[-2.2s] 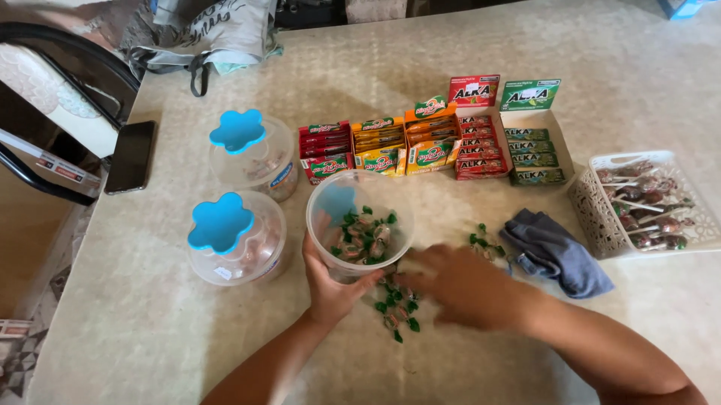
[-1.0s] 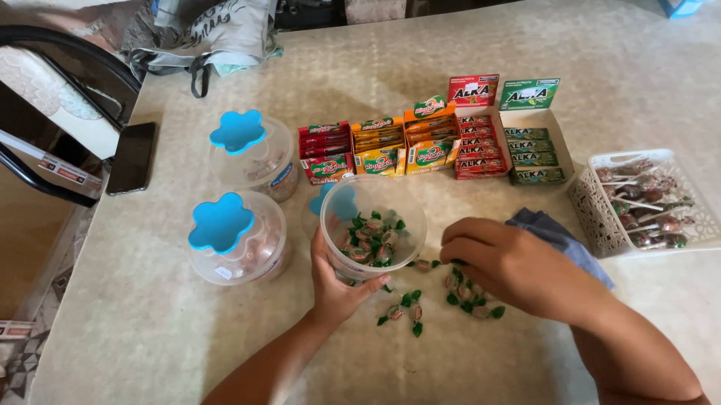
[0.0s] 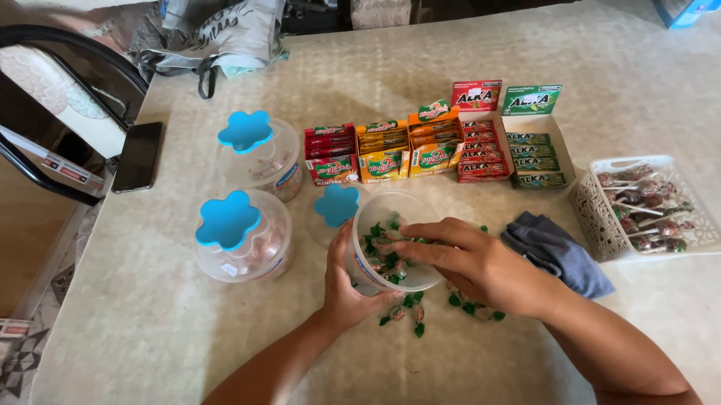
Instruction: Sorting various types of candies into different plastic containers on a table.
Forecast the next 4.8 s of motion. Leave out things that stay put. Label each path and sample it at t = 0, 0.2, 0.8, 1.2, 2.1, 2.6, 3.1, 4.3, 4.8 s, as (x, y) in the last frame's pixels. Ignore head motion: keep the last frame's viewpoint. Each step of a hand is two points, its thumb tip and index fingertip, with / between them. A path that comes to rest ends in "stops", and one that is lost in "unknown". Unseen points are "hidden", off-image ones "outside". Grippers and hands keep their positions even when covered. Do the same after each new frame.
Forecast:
handful of green-wrapped candies: hidden hidden hidden (480, 287) (469, 264) (489, 213) hidden hidden hidden
right hand: (430, 256)/(399, 247) (429, 258)/(406, 251) (423, 264)/(410, 252) (468, 281)/(458, 224) (473, 269)/(457, 257) (479, 219)/(476, 202) (411, 257)/(412, 232) (473, 299)/(476, 233) (467, 302)/(455, 272)

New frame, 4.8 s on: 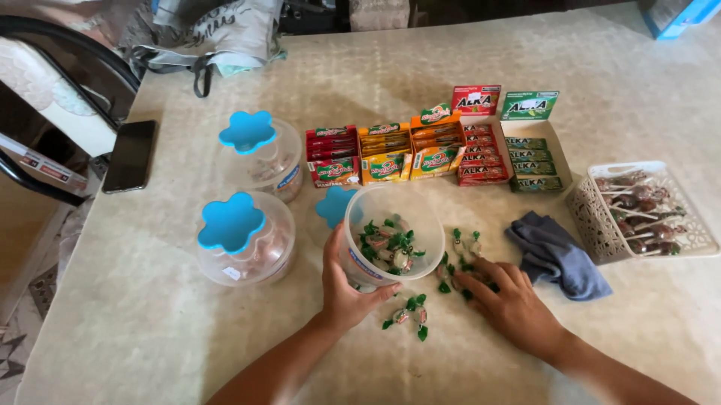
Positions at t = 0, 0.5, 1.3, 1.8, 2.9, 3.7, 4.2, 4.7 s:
handful of green-wrapped candies: (473, 281) (470, 276) (418, 228) hidden hidden hidden hidden hidden
handful of green-wrapped candies: hidden hidden hidden hidden (457, 247) (457, 265) (466, 250) (476, 232)
right hand: (469, 305)/(458, 275) (466, 274)/(466, 264) (419, 229)/(413, 205) (417, 235)/(418, 198) (470, 259)/(476, 206) (445, 340)/(438, 264) (451, 272)/(451, 266) (472, 241)/(461, 214)

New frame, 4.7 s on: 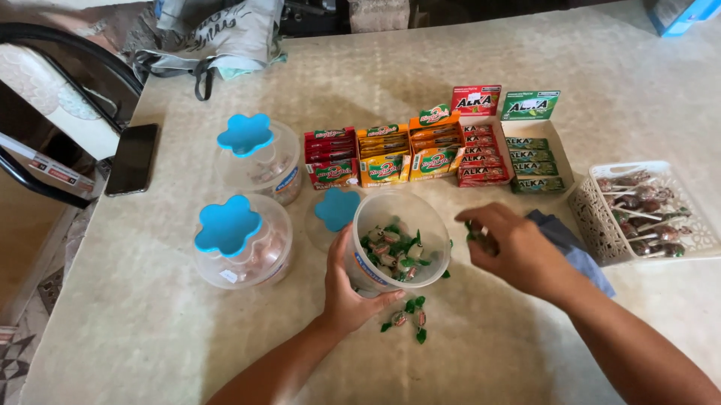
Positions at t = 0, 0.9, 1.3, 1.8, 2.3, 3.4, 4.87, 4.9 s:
open clear plastic tub: (398, 242) (393, 244) (393, 246) (394, 246) (371, 232) (372, 234) (375, 260) (376, 262)
handful of green-wrapped candies: (475, 233) (408, 238) (398, 241) (396, 241) hidden hidden hidden hidden
small bunch of green-wrapped candies: (409, 317) (409, 317) (409, 317) (409, 317) (409, 317) (433, 269) (417, 241) (417, 241)
left hand: (402, 293)/(347, 226) (400, 293)/(347, 229) (402, 296)/(346, 229) (401, 296)/(346, 229) (388, 282)/(322, 225) (388, 280)/(324, 226) (390, 320)/(345, 230) (390, 320)/(345, 230)
right hand: (471, 243)/(460, 215) (389, 250)/(387, 223) (386, 245)/(386, 229) (384, 251)/(389, 226) (436, 235)/(442, 206) (426, 249)/(425, 241) (390, 248)/(389, 230) (391, 248)/(389, 229)

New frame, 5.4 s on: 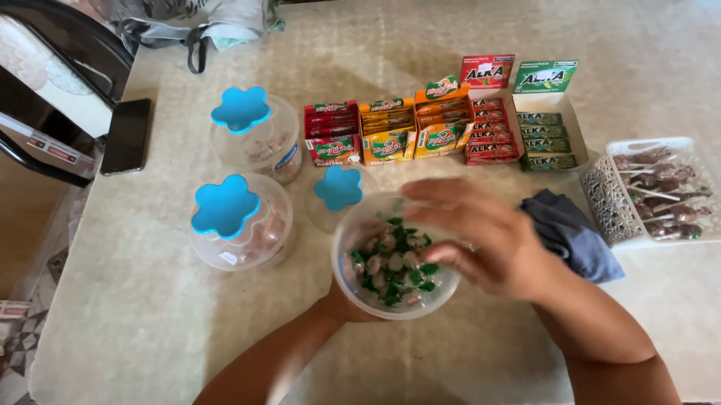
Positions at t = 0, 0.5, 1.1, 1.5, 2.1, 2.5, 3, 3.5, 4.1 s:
open clear plastic tub: (394, 255) (358, 220) (383, 228) (390, 226) (371, 213) (376, 217) (390, 227) (396, 227) (397, 226)
green-wrapped candy: hidden (465, 242) (467, 205) hidden hidden hidden hidden hidden hidden
green-wrapped candy: hidden (431, 274) (431, 274) (431, 274) (431, 274) (428, 241) hidden hidden hidden
green-wrapped candy: hidden hidden (485, 256) (485, 256) (485, 256) (485, 256) (485, 256) (477, 243) hidden
left hand: (401, 302)/(347, 211) (387, 278)/(319, 206) (400, 284)/(342, 210) (402, 283)/(346, 211) (393, 267)/(324, 210) (395, 268)/(325, 209) (397, 281)/(341, 213) (406, 283)/(341, 213) (405, 285)/(341, 213)
right hand: (424, 252)/(409, 209) (474, 262)/(461, 221) (470, 213)/(459, 201) (424, 218)/(410, 192) (452, 264)/(432, 238) (454, 236)/(449, 234) (471, 204)/(474, 178) (485, 246)/(481, 232) (445, 173)/(440, 153)

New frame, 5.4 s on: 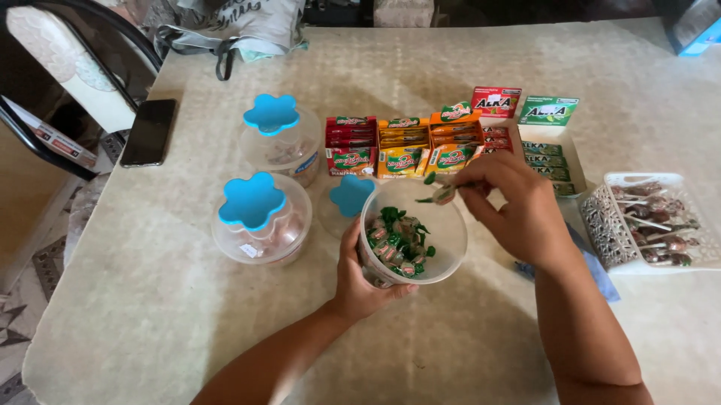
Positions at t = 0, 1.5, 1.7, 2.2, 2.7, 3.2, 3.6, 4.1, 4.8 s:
open clear plastic tub: (409, 233) (414, 236) (414, 237) (416, 251) (419, 254) (418, 249) stops
green-wrapped candy: hidden hidden hidden hidden hidden hidden (449, 186) (446, 205) hidden
left hand: (415, 288)/(358, 216) (416, 289)/(364, 217) (415, 290)/(362, 218) (414, 305)/(362, 227) (415, 307)/(363, 228) (416, 302)/(363, 226) stops
right hand: (464, 189)/(456, 180) (435, 220)/(434, 209) (453, 185)/(452, 176) (405, 223)/(397, 207) (403, 239)/(398, 219) (415, 234)/(413, 216) (443, 208)/(435, 181) (439, 215)/(433, 191) (444, 232)/(439, 189)

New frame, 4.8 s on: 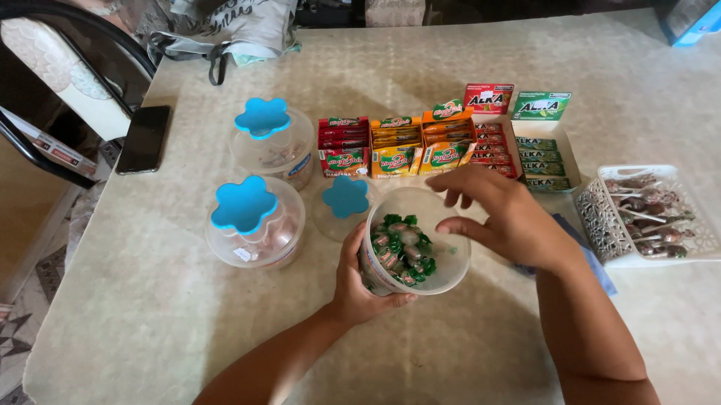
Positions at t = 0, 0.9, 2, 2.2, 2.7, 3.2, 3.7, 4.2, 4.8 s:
open clear plastic tub: (413, 242) (401, 236) (411, 238) (401, 234) (350, 214) (371, 219) (426, 255) (442, 254) (454, 219)
green-wrapped candy: hidden (458, 206) (459, 201) (480, 190) hidden hidden hidden hidden hidden
green-wrapped candy: hidden hidden hidden hidden (382, 279) (402, 299) hidden hidden hidden
left hand: (412, 297)/(362, 223) (409, 292)/(349, 220) (410, 293)/(358, 224) (407, 291)/(359, 220) (382, 273)/(320, 210) (394, 273)/(326, 217) (426, 303)/(383, 226) (437, 306)/(401, 225) (399, 256)/(394, 230)
right hand: (436, 229)/(430, 186) (450, 214)/(439, 198) (457, 213)/(450, 186) (465, 205)/(476, 170) (483, 183)/(481, 167) (412, 289)/(406, 288) (459, 248)/(449, 234) (460, 316)/(472, 212) (453, 272)/(486, 186)

